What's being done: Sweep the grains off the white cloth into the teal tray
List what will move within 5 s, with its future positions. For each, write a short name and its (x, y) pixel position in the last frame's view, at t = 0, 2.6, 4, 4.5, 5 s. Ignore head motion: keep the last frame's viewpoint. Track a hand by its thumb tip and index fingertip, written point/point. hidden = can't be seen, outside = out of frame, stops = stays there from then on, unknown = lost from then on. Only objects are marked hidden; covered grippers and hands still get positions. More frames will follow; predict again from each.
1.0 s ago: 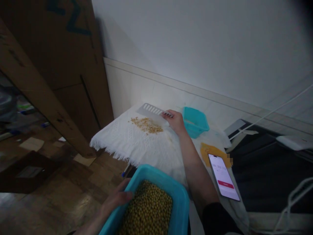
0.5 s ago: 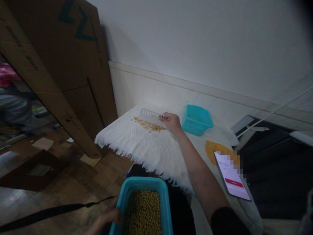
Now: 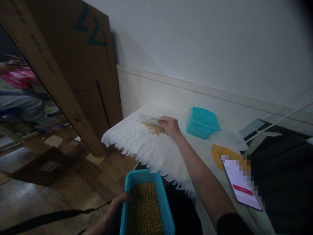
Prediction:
teal tray of soybeans: (145, 206) (133, 192) (136, 192) stops
white slotted plastic scraper: (152, 121) (145, 126) (163, 131) (160, 132) (153, 125)
pile of loose yellow grains: (154, 128) (151, 134) (149, 131) (150, 133) (149, 134)
left hand: (129, 202)/(139, 184) (122, 174)/(125, 175) (123, 178)/(124, 171) (122, 175)/(123, 169) (123, 175)/(124, 168)
right hand: (158, 121)/(156, 121) (153, 124)/(150, 125) (165, 131)/(165, 135) (164, 134)/(164, 139) (155, 122)/(157, 127)

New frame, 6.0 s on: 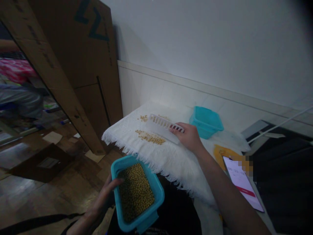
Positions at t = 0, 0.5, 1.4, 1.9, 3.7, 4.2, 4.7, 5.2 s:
teal tray of soybeans: (137, 192) (142, 198) (142, 197) (143, 195) (139, 187) (140, 188) (139, 186) (138, 185)
white slotted plastic scraper: (164, 128) (185, 150) (185, 153) (183, 153) (182, 150) (177, 150) (173, 149) (178, 152)
left hand: (123, 176)/(122, 168) (130, 183)/(131, 173) (129, 180)/(130, 172) (131, 179)/(128, 170) (121, 194)/(124, 172) (125, 184)/(125, 168) unknown
right hand: (169, 129)/(169, 129) (192, 154)/(191, 154) (191, 158)/(190, 162) (188, 159)/(187, 163) (187, 154)/(188, 158) (183, 154)/(184, 157) (178, 152)/(180, 156) (183, 156)/(184, 159)

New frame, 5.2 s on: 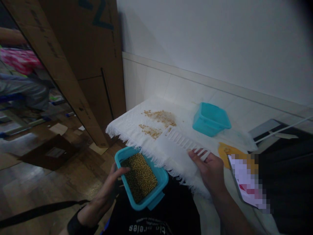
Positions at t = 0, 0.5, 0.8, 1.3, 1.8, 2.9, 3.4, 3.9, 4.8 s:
teal tray of soybeans: (141, 177) (141, 177) (140, 175) (138, 174) (138, 173) (139, 174) (137, 172) (135, 171) (140, 170)
white slotted plastic scraper: (182, 148) (180, 143) (176, 140) (174, 144) (170, 148) (176, 141) (172, 139) (171, 142) (192, 137)
right hand: (187, 152)/(188, 155) (186, 146)/(187, 149) (181, 141)/(182, 146) (180, 146)/(181, 149) (177, 149)/(178, 152) (181, 141)/(183, 144) (178, 139)/(178, 140) (177, 140)/(177, 140) (202, 133)/(201, 136)

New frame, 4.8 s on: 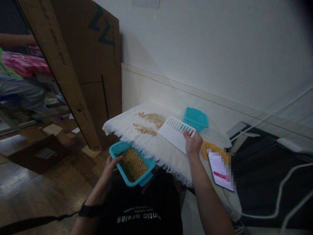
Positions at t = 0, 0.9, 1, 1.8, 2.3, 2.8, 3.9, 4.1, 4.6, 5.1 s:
white slotted plastic scraper: (176, 133) (171, 135) (170, 135) (165, 137) (161, 138) (173, 134) (168, 135) (167, 134) (165, 137) (164, 137)
right hand: (184, 129)/(184, 132) (178, 130)/(179, 133) (178, 131)/(179, 134) (172, 134)/(174, 137) (168, 136)/(170, 139) (179, 132)/(181, 137) (175, 133)/(177, 136) (173, 133)/(176, 137) (173, 134)/(175, 138) (171, 135)/(174, 141)

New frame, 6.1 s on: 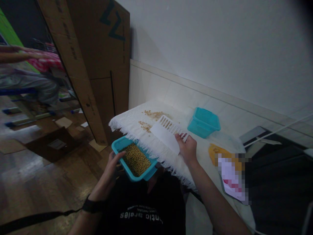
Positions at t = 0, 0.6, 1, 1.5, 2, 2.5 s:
teal tray of soybeans: (134, 158) (134, 158) (135, 158) (132, 156) (130, 155) (129, 155)
white slotted plastic scraper: (169, 133) (167, 133) (166, 133) (162, 133) (157, 133) (162, 127)
left hand: (126, 150)/(121, 149) (125, 150)/(120, 149) (125, 149)/(120, 148) (123, 149)/(118, 149) (120, 149)/(114, 149) (120, 149)/(114, 149)
right hand: (175, 133)/(177, 137) (173, 132)/(173, 136) (171, 132)/(173, 136) (167, 132)/(168, 136) (163, 133)/(165, 139) (166, 126)/(168, 131)

